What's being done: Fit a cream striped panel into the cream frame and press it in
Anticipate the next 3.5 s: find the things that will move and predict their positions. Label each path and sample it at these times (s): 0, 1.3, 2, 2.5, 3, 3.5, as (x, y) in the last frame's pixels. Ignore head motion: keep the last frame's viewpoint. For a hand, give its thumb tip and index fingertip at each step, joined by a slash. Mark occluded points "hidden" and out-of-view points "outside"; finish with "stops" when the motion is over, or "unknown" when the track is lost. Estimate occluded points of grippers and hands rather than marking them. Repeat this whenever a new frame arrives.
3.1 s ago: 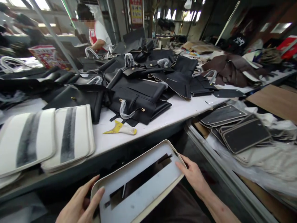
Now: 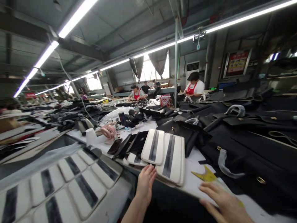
large cream striped panel: (170, 156) (170, 154) (196, 137) outside outside outside
small cream striped panel: (154, 146) (133, 116) (142, 149) stops
left hand: (152, 166)/(150, 165) (127, 117)/(129, 116) outside/(183, 199) outside outside outside
right hand: (193, 190)/(189, 184) (166, 166)/(164, 163) (221, 158)/(211, 147) outside outside outside

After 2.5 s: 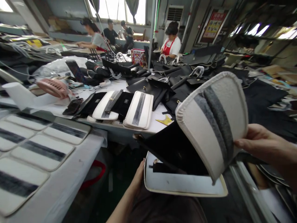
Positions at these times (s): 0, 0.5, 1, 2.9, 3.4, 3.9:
large cream striped panel: (213, 124) (216, 132) (197, 154) (184, 168) (183, 165) (183, 163)
left hand: (148, 158)/(150, 160) (148, 161)/(154, 165) (149, 161)/(154, 164) unknown
right hand: (234, 143)/(223, 135) (240, 152)/(230, 146) (222, 158)/(215, 160) (160, 178)/(152, 164) (154, 175)/(148, 161) (153, 173)/(149, 162)

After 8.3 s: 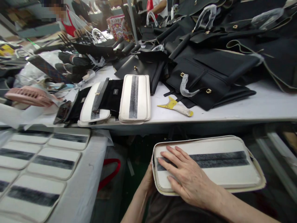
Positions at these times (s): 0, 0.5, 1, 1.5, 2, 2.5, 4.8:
cream frame with slotted white insert: hidden (210, 166) (214, 166) (214, 166) (214, 165) (216, 166) hidden
large cream striped panel: (205, 164) (208, 163) (212, 162) (214, 163) (214, 161) (214, 162) (216, 158)

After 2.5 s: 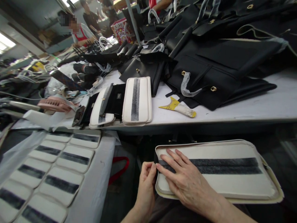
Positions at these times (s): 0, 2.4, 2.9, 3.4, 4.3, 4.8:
cream frame with slotted white insert: (217, 173) hidden hidden hidden (210, 162) (214, 164)
large cream striped panel: (213, 168) (216, 164) (216, 165) (212, 165) (213, 161) (214, 163)
left hand: (154, 165)/(154, 167) (251, 181)/(267, 176) (265, 193)/(283, 188) (269, 198)/(279, 180) (260, 178)/(273, 177) (259, 178)/(270, 175)

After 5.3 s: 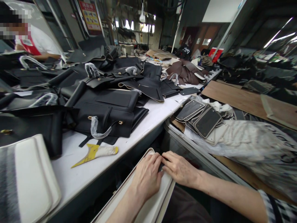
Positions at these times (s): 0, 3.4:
cream frame with slotted white insert: (139, 192) (141, 201)
large cream striped panel: (138, 192) (138, 200)
left hand: (161, 172)/(163, 158) (131, 178)/(136, 168)

